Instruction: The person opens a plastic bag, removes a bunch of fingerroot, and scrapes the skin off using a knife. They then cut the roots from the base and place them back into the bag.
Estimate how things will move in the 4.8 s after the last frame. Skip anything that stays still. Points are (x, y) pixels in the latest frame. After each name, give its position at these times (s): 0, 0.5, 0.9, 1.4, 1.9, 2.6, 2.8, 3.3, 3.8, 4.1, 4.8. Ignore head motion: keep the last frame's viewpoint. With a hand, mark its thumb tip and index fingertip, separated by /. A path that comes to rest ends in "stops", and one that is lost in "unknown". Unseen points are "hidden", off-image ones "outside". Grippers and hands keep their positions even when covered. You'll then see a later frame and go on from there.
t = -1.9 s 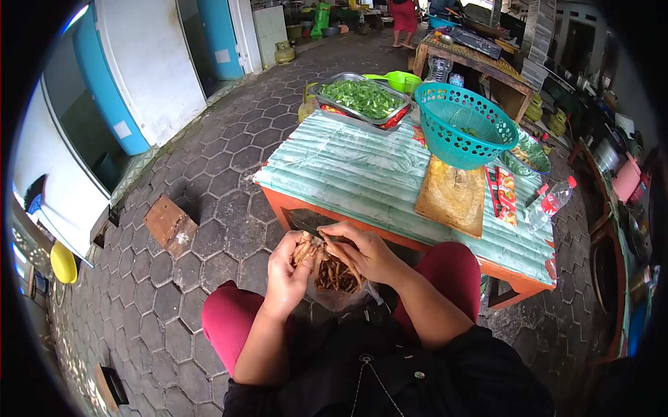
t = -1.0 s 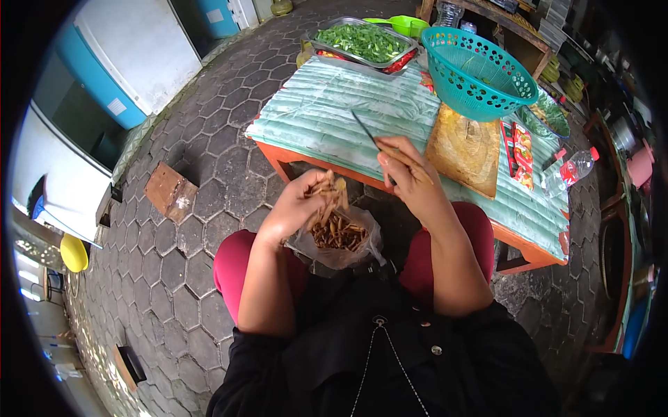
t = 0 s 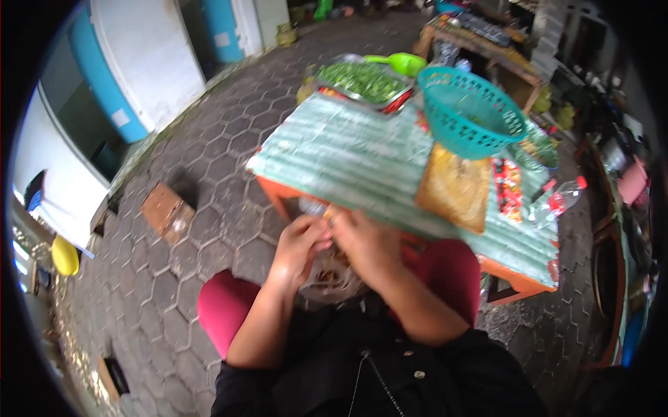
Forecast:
red-handled knife: (332, 214) (299, 242) (295, 248) (296, 247) (298, 247) (297, 249) (297, 249) (296, 249) (299, 248) (301, 250) (314, 259)
single fingerroot piece: (330, 217) (303, 266) (295, 264) (299, 264) (299, 266) (298, 267) (297, 268) (298, 268) (294, 267) stops
left hand: (320, 222)/(326, 221) (288, 240)/(291, 236) (281, 238)/(289, 239) (283, 238)/(289, 241) (284, 241)/(289, 241) (284, 241)/(291, 239) (283, 243)/(291, 239) (285, 244)/(289, 242) (282, 241)/(287, 242) stops
right hand: (339, 230)/(337, 210) (306, 253)/(301, 225) (299, 259)/(293, 227) (302, 258)/(293, 226) (305, 257)/(294, 228) (305, 260)/(292, 229) (306, 260)/(292, 229) (305, 260)/(292, 230) (307, 257)/(292, 231) (307, 259)/(294, 234) (310, 254)/(297, 237)

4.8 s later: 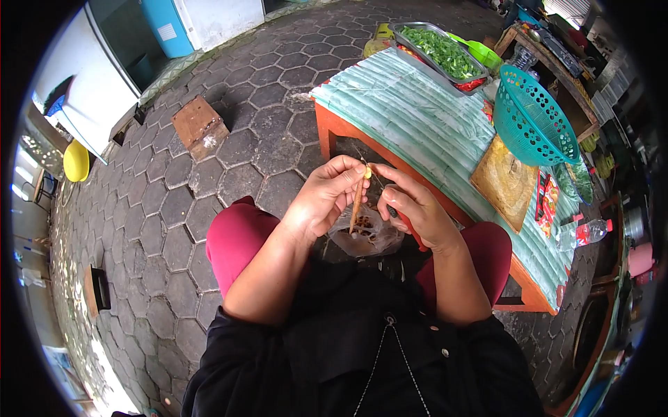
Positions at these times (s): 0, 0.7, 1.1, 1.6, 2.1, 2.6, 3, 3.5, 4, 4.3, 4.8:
red-handled knife: (388, 198) (402, 184) (406, 176) (378, 185) stops
single fingerroot piece: (358, 199) (361, 202) (375, 191) (356, 196) (357, 200) stops
left hand: (359, 166)/(365, 169) (366, 173)/(372, 176) (376, 182)/(380, 182) (355, 166)/(367, 171) (350, 174)/(366, 177) (351, 176)/(369, 178) (354, 175)/(375, 175) (358, 175)/(373, 181) (356, 177)/(374, 173) (356, 176)/(376, 174) (356, 173)/(373, 180)
right hand: (390, 191)/(374, 170) (381, 189)/(380, 178) (388, 187)/(391, 187) (375, 198)/(379, 158) (373, 199)/(372, 160) stops

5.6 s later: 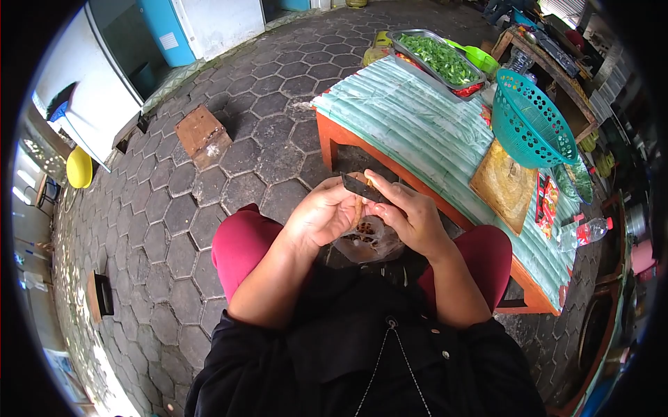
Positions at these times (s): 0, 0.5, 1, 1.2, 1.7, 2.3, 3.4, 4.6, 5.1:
red-handled knife: (378, 196) (380, 199) (383, 199) (386, 199) (397, 222) (403, 188) (403, 195) (382, 178) (383, 178)
single fingerroot piece: (358, 207) (360, 209) (357, 208) (360, 203) (362, 196) (354, 190) (362, 169) (336, 169) (328, 155)
left hand: (356, 181)/(375, 182) (360, 183)/(373, 184) (356, 184)/(370, 186) (355, 185)/(367, 189) (363, 183)/(376, 186) (349, 168)/(360, 172) (370, 181)/(371, 179) (357, 170)/(353, 165) (342, 161)/(340, 158)
right hand: (378, 209)/(373, 172) (379, 212)/(374, 173) (382, 212)/(372, 175) (385, 213)/(371, 178) (392, 205)/(373, 181) (390, 199)/(377, 177) (383, 192)/(383, 193) (384, 192)/(385, 166) (384, 189)/(379, 183)

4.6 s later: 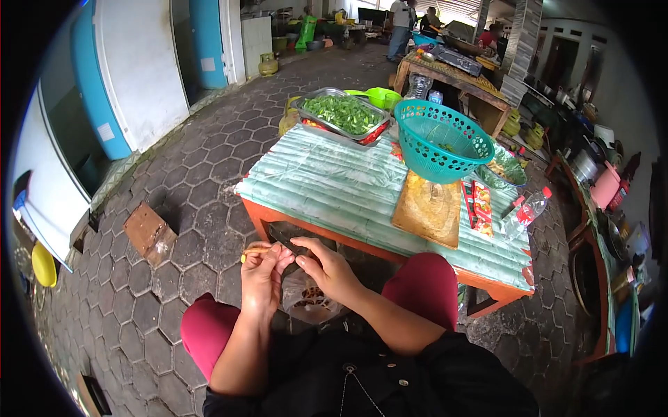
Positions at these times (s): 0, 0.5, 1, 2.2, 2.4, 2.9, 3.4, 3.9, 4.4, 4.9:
red-handled knife: (296, 250) (301, 248) (389, 221) (424, 247) (418, 241) (399, 246) (363, 249) (338, 248) (330, 239) (324, 246)
single fingerroot piece: (259, 251) (249, 241) (305, 217) (346, 208) stops
bunch of fingerroot: hidden hidden hidden hidden hidden hidden (307, 280) (305, 271) (300, 257) (302, 242)
left hand: (275, 249)/(271, 245) (261, 243)/(260, 242) (308, 231)/(303, 229) (324, 287)/(320, 271) (327, 293)/(320, 271) (312, 300)/(312, 282) (291, 275)/(304, 265) (302, 260)/(301, 239) (300, 248)/(296, 233) (305, 244)/(297, 229)
right hand: (301, 261)/(296, 239) (303, 258)/(299, 253) (367, 225)/(369, 226) (409, 244)/(413, 241) (409, 248)/(414, 243) (391, 253)/(396, 247) (350, 262)/(352, 248) (318, 259)/(318, 251) (314, 245)/(320, 227) (316, 246)/(314, 223)

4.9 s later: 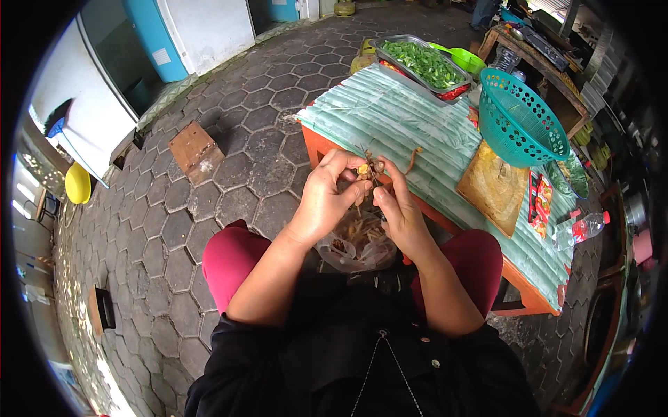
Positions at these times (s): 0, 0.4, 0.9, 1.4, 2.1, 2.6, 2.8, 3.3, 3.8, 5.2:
red-handled knife: (388, 193) (381, 196) (398, 201) (420, 192) (396, 200) (381, 191) (379, 192) (403, 195) (382, 187) hidden
bunch of fingerroot: (365, 182) (367, 184) (356, 174) (338, 195) (356, 199) (348, 213) (344, 213) (355, 212) (353, 211) (346, 228)
left hand: (368, 185)/(363, 166) (367, 190)/(364, 173) (344, 168)/(336, 157) (331, 156)/(344, 160) (368, 175)/(368, 171) (360, 175)/(369, 170) (356, 174)/(365, 170) (363, 174)/(372, 172) (368, 179)/(374, 176) (366, 203)/(374, 203)
right hand: (380, 191)/(383, 165) (379, 191)/(379, 169) (402, 180)/(393, 171) (429, 169)/(406, 173) (396, 185)/(390, 166) (378, 200)/(387, 162) (376, 201)/(386, 162) (381, 197)/(389, 193) (380, 197)/(389, 173) (380, 200)/(378, 188)

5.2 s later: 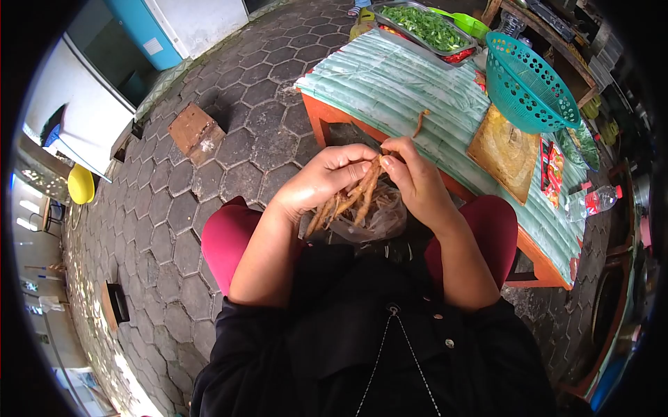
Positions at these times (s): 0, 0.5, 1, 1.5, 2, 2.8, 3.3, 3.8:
bunch of fingerroot: (353, 193) (324, 169) (332, 173) (342, 174) (358, 177) (360, 186) stops
left hand: (372, 165)/(382, 165) (324, 129)/(346, 123) (336, 132)/(355, 131) (346, 138)/(366, 132) (364, 149)/(367, 153) (368, 157)/(372, 163) stops
right hand: (388, 161)/(385, 148) (382, 168)/(372, 140) (385, 168)/(388, 129) (383, 164)/(383, 125) (382, 161)/(379, 123) (384, 162)/(377, 132) (389, 162)/(380, 138) (388, 161)/(376, 140)

